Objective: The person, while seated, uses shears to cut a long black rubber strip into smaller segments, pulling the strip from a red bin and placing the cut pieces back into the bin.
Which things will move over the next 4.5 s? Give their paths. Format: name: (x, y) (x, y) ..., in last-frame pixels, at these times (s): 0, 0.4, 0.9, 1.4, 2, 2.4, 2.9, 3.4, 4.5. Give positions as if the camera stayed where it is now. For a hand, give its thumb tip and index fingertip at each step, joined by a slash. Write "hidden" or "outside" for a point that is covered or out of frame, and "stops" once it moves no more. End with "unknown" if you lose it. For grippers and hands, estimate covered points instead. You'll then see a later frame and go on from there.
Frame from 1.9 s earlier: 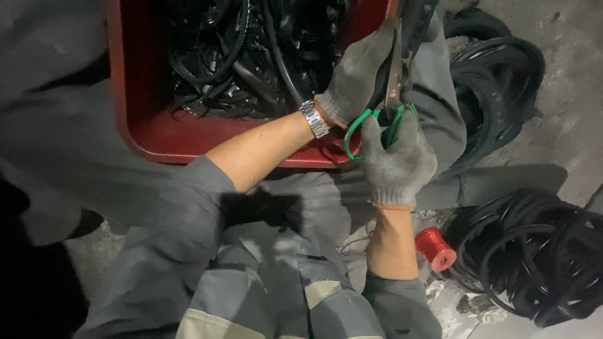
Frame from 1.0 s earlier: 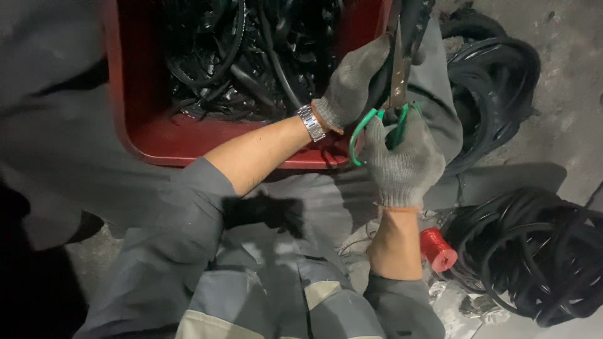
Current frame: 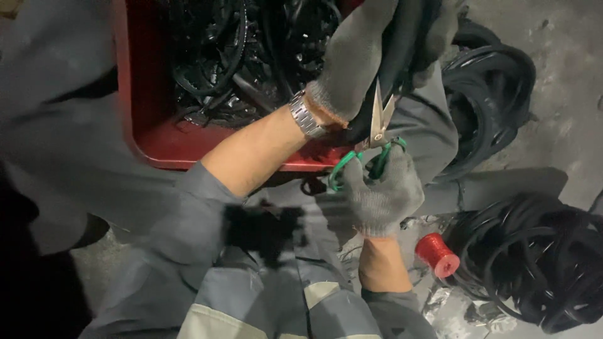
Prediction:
green-handled shears: (377, 137) (360, 126) (355, 127) (358, 129) (363, 113) (353, 128) (340, 122) (368, 155) (310, 117)
long black rubber strip loop: (403, 42) (387, 40) (371, 51) (370, 55) (365, 57) (357, 52) (346, 51) (346, 37) (304, 29)
left hand: (380, 6)/(405, 9) (372, 5)/(408, 35) (355, 26)/(387, 36) (347, 32)/(382, 51) (352, 34)/(383, 63) (340, 19)/(372, 55) (325, 11)/(358, 31) outside/(367, 19) (285, 4)/outside
right hand: (354, 156)/(371, 144) (336, 144)/(361, 134) (330, 145)/(356, 142) (336, 147)/(358, 128) (340, 135)/(359, 134) (341, 150)/(352, 142) (321, 142)/(343, 132) (348, 176)/(345, 161) (300, 142)/(311, 125)

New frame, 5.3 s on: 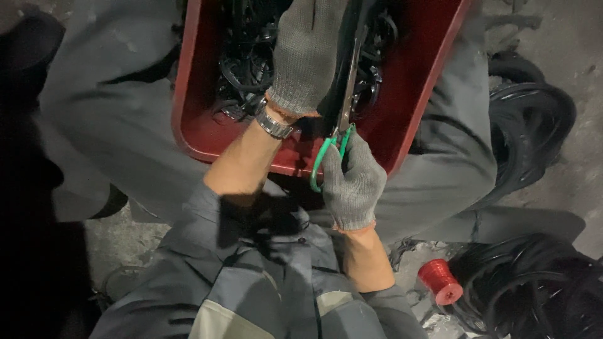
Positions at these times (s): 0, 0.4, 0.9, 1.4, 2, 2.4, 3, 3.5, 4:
green-handled shears: (343, 121) (341, 117) (410, 45) (416, 111) (429, 138) (415, 149) (356, 142) (336, 136) (336, 130)
long black rubber strip loop: (348, 45) (344, 44) (397, 31) (441, 35) (463, 41) (472, 78) (368, 44) (354, 38) (351, 31)
left hand: (339, 14)/outside (337, 11)/outside (375, 38)/outside (439, 78)/(390, 74) (452, 107)/(463, 72) (495, 67)/(475, 14) (358, 23)/outside (339, 22)/outside (334, 28)/outside
right hand: (330, 146)/(342, 126) (327, 141)/(335, 128) (410, 68)/(401, 63) (373, 124)/(382, 132) (396, 148)/(406, 128) (410, 149)/(400, 132) (344, 166)/(348, 145) (323, 158)/(338, 141) (321, 154)/(337, 138)

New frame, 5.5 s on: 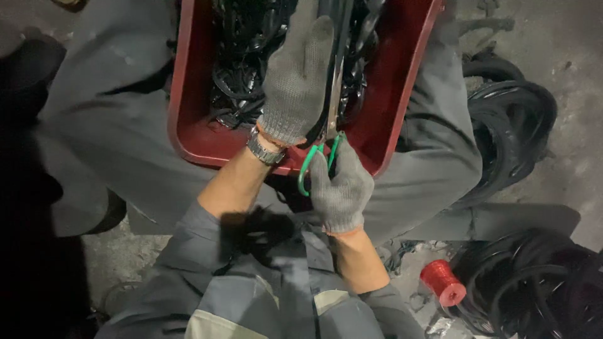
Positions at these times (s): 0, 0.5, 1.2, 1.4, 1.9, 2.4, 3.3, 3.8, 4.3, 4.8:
green-handled shears: (332, 124) (347, 91) (390, 94) (397, 110) (366, 124) (359, 107) (369, 53) (427, 20) (411, 123) (368, 130)
long black rubber strip loop: (337, 42) (342, 42) (374, 55) (401, 54) (409, 17) (383, 22) (363, 17) (397, 32) (420, 61) (413, 31)
left hand: (323, 36)/outside (325, 40)/(313, 2) outside outside (399, 2)/outside (373, 6)/outside (354, 8)/outside (367, 57)/(373, 14) outside (407, 4)/outside
right hand: (318, 151)/(334, 132) (335, 120)/(342, 111) (388, 113)/(374, 102) (394, 128)/(379, 113) (356, 142)/(364, 124) (342, 129)/(360, 117) (354, 78)/(361, 73) (420, 52)/(412, 45) (400, 146)/(385, 131) (354, 153)/(369, 137)

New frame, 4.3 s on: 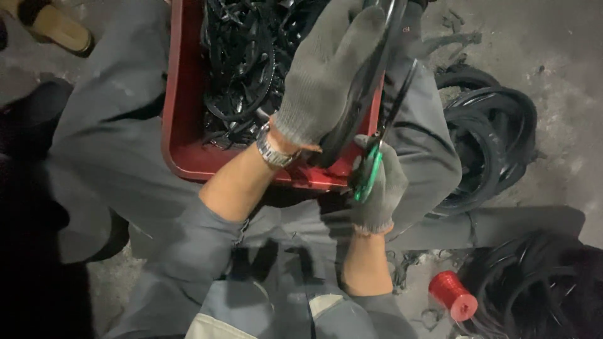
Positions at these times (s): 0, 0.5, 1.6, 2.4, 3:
green-handled shears: (383, 132) (347, 143) (338, 129) (344, 104) (370, 40)
long black rubber strip loop: (373, 75) (365, 52) (351, 54) (347, 57) (351, 37)
left hand: (364, 25)/(373, 25) (353, 31)/(355, 18) (341, 39)/(345, 15) (335, 50)/(332, 28) (337, 54)/(334, 18)
right hand: (376, 154)/(362, 141) (337, 165)/(350, 149) (326, 150)/(340, 135) (331, 127)/(338, 121) (363, 67)/(361, 76)

